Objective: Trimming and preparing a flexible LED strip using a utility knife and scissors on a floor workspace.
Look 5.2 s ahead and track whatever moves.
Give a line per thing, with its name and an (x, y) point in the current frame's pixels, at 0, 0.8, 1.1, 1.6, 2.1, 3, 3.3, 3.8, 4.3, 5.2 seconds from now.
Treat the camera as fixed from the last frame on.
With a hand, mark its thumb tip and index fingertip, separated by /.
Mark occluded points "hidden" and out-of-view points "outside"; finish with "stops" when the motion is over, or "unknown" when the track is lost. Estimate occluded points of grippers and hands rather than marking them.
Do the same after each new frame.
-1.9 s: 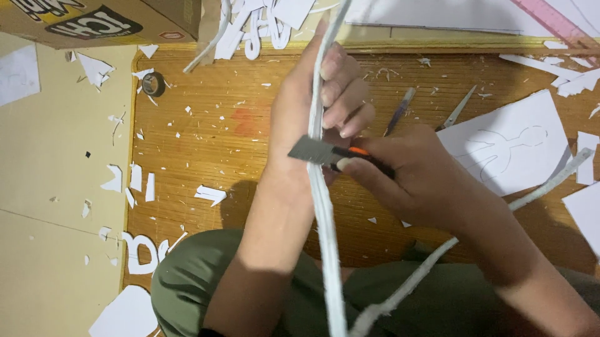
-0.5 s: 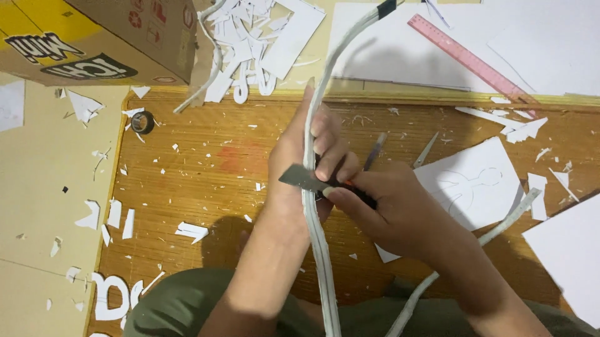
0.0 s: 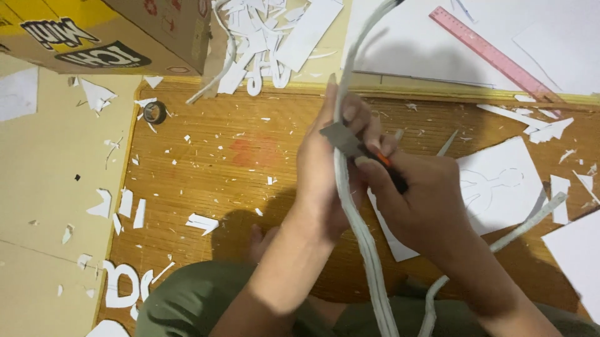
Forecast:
white flexible LED strip: (367, 245) (356, 251) (357, 254) (351, 252) (385, 255) (369, 257) (363, 257) (355, 261) (361, 258) (346, 254)
orange and black utility knife: (369, 157) (359, 157) (354, 157) (348, 166) (360, 147) (344, 162) (345, 161) (352, 159) stops
left hand: (327, 87)/(348, 117) (331, 86)/(351, 124) (330, 86)/(343, 130) (304, 82)/(354, 102) (342, 107)/(383, 108) (316, 90)/(343, 118) (328, 93)/(347, 122) (341, 93)/(355, 124) (340, 94)/(353, 124) (324, 88)/(334, 120)
right hand: (367, 166)/(371, 181) (363, 170)/(372, 197) (361, 167)/(365, 204) (360, 166)/(362, 215) (368, 159)/(362, 195) (355, 169)/(359, 219) (358, 167)/(362, 214) (366, 171)/(372, 205) (362, 168)/(366, 206) (355, 171)/(356, 204)

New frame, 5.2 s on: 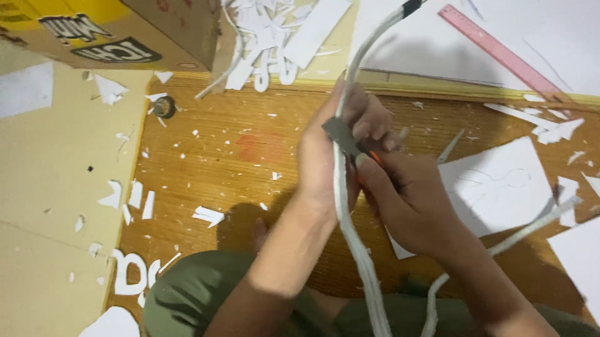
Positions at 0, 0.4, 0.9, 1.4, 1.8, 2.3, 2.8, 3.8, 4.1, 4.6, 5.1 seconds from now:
white flexible LED strip: (357, 248) (357, 249) (361, 250) (352, 249) (333, 249) (340, 254) (347, 254) (355, 257) (360, 280) (378, 254) (328, 125)
orange and black utility knife: (366, 156) (365, 154) (376, 152) (403, 151) (427, 152) (406, 167) (402, 175) (389, 203) (358, 227) (395, 173) (399, 173)
left hand: (340, 82)/(349, 114) (341, 75)/(351, 119) (338, 68)/(346, 115) (355, 72)/(369, 90) (372, 90)/(396, 114) (370, 87)/(394, 93) (365, 83)/(369, 108) (367, 92)/(352, 122) (339, 86)/(350, 119) (368, 101)/(392, 78) (265, 66)/(293, 69)
right hand: (367, 167)/(367, 200) (364, 168)/(363, 199) (380, 164)/(387, 186) (401, 164)/(393, 179) (427, 172)/(421, 189) (400, 183)/(414, 174) (403, 193)/(408, 186) (380, 257)/(425, 238) (352, 260)/(372, 262) (376, 201)/(392, 219) (399, 203)/(411, 204)

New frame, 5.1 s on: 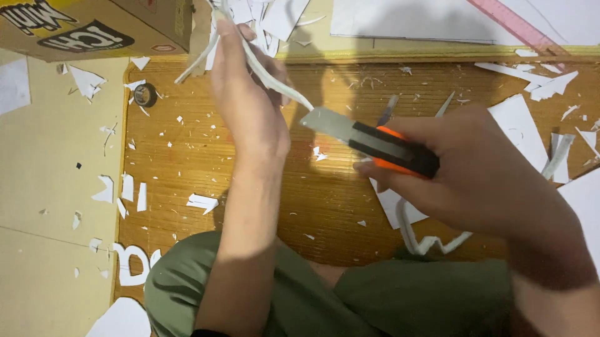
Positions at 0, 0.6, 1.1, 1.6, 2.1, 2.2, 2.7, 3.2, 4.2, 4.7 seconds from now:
white flexible LED strip: (295, 96) (341, 174) (389, 125) (362, 137) (355, 218) (353, 217) (326, 221) (355, 216) (343, 220) (367, 199)
orange and black utility knife: (375, 142) (377, 157) (454, 78) (418, 108) (384, 119) (391, 103) (396, 101) (378, 131) (348, 166) (379, 114)
left hand: (220, 34)/(253, 37) (257, 53)/(284, 52) (332, 53)/(361, 65) (268, 36)/(297, 47) (333, 53)/(333, 91) (334, 54)/(336, 96) (335, 68)/(338, 97) (324, 44)/(326, 79) (286, 39)/(308, 79) (344, 62)/(356, 90)
right hand: (377, 174)/(389, 175) (358, 200)/(344, 193) (411, 109)/(410, 102) (384, 160)/(387, 148) (384, 128)/(390, 147) (390, 114)/(395, 122) (398, 112)/(402, 125) (384, 142)/(385, 146) (334, 206)/(351, 201) (352, 145)/(370, 157)

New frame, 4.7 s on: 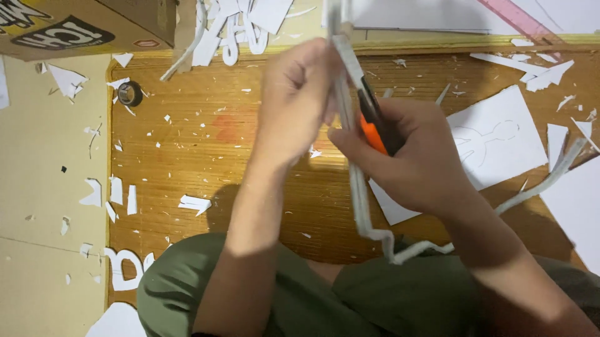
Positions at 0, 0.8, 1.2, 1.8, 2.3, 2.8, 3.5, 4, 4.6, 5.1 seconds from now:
white flexible LED strip: (359, 197) (315, 136) (335, 115) (348, 185) (353, 199) (353, 201) (346, 198) (352, 201) stops
orange and black utility knife: (369, 108) (334, 166) (334, 145) (371, 100) (381, 89) (402, 93) (389, 114) (392, 104) (392, 100) (387, 106)
left hand: (332, 53)/(345, 83) (263, 24)/(293, 66) (306, 29)/(322, 70) (300, 28)/(356, 35) (307, 25)/(372, 68) (347, 27)/(392, 76) (334, 34)/(372, 72) (341, 31)/(367, 85) (334, 29)/(367, 75) (328, 34)/(348, 90)
right hand: (342, 140)/(361, 153) (339, 196)/(352, 198) (348, 177)/(361, 162) (370, 122)/(365, 139) (376, 103)/(389, 117) (398, 110)/(411, 113) (389, 134)/(386, 128) (389, 120)/(408, 130) (393, 115)/(409, 121) (380, 124)/(390, 127)

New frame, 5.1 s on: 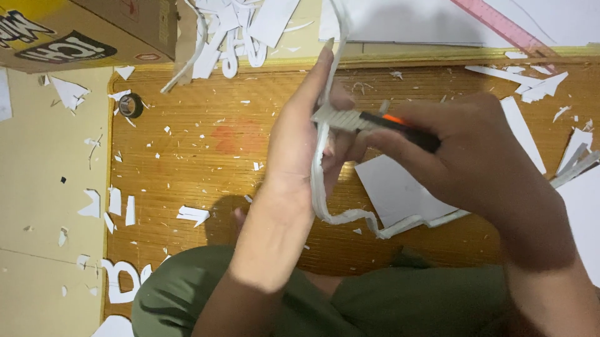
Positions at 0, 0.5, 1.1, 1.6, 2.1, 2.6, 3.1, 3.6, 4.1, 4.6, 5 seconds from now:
orange and black utility knife: (379, 124) (374, 128) (377, 127) (387, 112) (388, 118) (387, 120) (389, 114) (379, 125) (378, 123) (377, 131) (380, 128)
left hand: (319, 59)/(339, 111) (319, 64)/(329, 113) (311, 61)/(333, 112) (312, 61)/(350, 78) (315, 61)/(346, 93) (306, 59)/(344, 97) (308, 54)/(351, 91) (308, 56)/(333, 103) (303, 56)/(323, 110) (310, 56)/(327, 122) (308, 53)/(325, 108)
right hand: (372, 142)/(383, 143) (373, 144)/(384, 145) (377, 144)/(390, 146) (387, 125)/(401, 125) (386, 134)/(414, 140) (391, 136)/(409, 146) (393, 129)/(393, 134) (381, 141)/(396, 153) (379, 137)/(405, 150) (378, 147)/(385, 152) (386, 144)/(392, 158)

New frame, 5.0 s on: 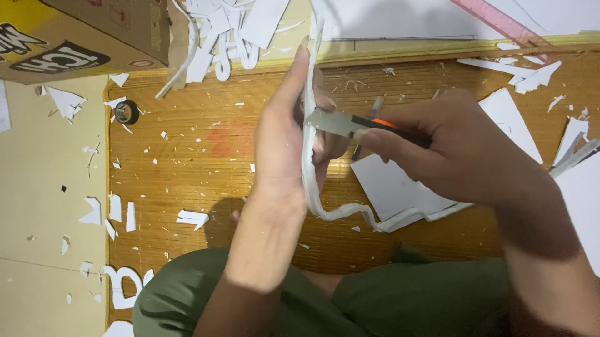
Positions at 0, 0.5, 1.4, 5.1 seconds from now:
orange and black utility knife: (369, 127) (369, 127) (368, 117) (346, 137)
left hand: (295, 56)/(313, 109) (297, 54)/(319, 104) (286, 55)/(305, 108) (316, 64)/(329, 90)
right hand: (375, 142)/(382, 156) (376, 142)/(382, 152) (363, 132)/(384, 123) unknown

